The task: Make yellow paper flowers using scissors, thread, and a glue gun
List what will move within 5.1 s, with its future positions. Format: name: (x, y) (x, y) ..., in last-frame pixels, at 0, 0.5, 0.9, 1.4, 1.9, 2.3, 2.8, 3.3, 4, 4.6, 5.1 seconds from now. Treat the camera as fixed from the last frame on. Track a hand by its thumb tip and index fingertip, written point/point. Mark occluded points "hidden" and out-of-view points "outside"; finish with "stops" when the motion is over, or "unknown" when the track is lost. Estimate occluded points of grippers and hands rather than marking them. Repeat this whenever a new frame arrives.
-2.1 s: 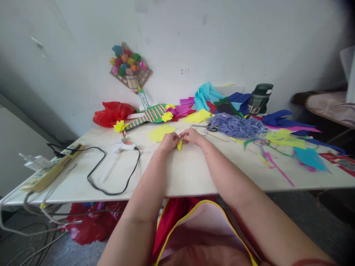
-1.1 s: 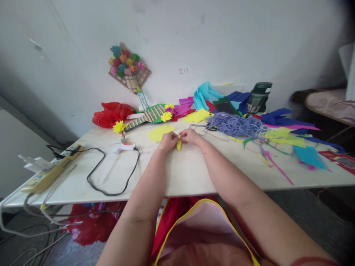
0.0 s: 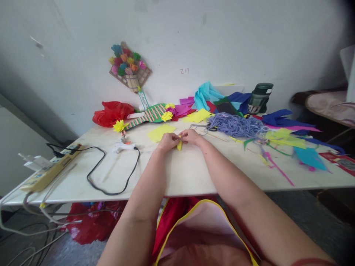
right hand: (182, 140)/(180, 141) (181, 140)/(180, 140) (182, 140)/(181, 140) (182, 140)/(181, 139) (183, 136)/(179, 135) (182, 137)/(180, 138) (184, 135)/(181, 134) (183, 139)/(179, 138) (183, 138)/(179, 137) (183, 138)/(179, 138) (183, 138)/(181, 139)

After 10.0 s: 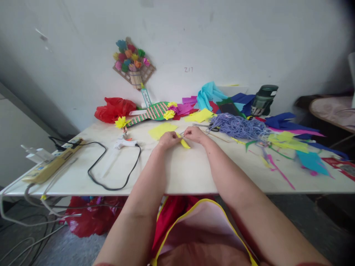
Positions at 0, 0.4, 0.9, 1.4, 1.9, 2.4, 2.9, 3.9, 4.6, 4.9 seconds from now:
folded yellow paper strip: (184, 142) (185, 141) (182, 141) (183, 140) (179, 134) (183, 134) (185, 146) stops
left hand: (181, 138)/(178, 140) (182, 139)/(179, 137) (180, 135)/(179, 136) (182, 132)/(179, 133) (178, 134)/(177, 129) (177, 135)/(176, 129) (177, 139)/(179, 134) (181, 134)/(183, 129) (173, 129)/(172, 130) (179, 138)/(179, 141)
right hand: (186, 136)/(184, 137) (183, 137)/(181, 138) (181, 138)/(180, 135) (178, 135)/(182, 138) (179, 130)/(181, 130) (180, 129)/(183, 130) (180, 141)/(183, 136) stops

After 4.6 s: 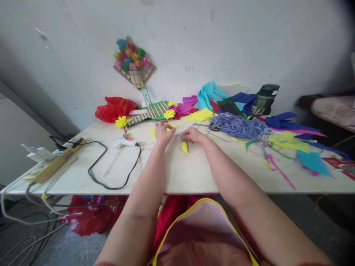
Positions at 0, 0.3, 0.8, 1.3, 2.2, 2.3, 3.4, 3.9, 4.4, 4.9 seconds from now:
folded yellow paper strip: (185, 146) (185, 146) (185, 146) (185, 146) (183, 147) (183, 147) (183, 145) (180, 144) (180, 143) (182, 139)
left hand: (173, 128)/(172, 130) (179, 138)/(179, 141) (183, 140)/(181, 141) (179, 140)/(180, 141) (179, 141)/(180, 141) (178, 140)/(180, 140) (180, 140)/(180, 139) (181, 140)/(179, 141) (181, 138)/(180, 139) (176, 136)/(176, 137)

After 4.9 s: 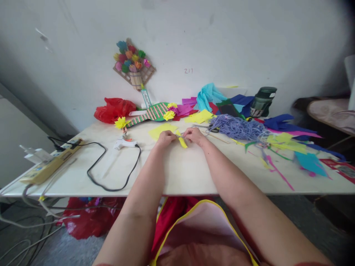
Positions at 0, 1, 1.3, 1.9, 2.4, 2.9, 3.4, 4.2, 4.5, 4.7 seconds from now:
folded yellow paper strip: (182, 140) (187, 140) (186, 140) (183, 137) (184, 139) (181, 142) (181, 135) stops
purple thread strand: (181, 137) (182, 133) (182, 134) (182, 132) (182, 133) (182, 133) (192, 127) stops
left hand: (176, 137)/(176, 138) (180, 136)/(179, 136) (181, 136)/(180, 137) (182, 135)/(180, 137) (179, 135)/(178, 137) (186, 136)/(183, 133) (183, 133)/(181, 132) (178, 128)/(177, 130) stops
right hand: (186, 137)/(184, 137) (184, 133)/(184, 131) (183, 133)/(183, 131) (184, 132)/(185, 130) (183, 133)/(183, 130) (182, 130)/(180, 126) (200, 125)/(198, 122) (207, 129)/(208, 129) stops

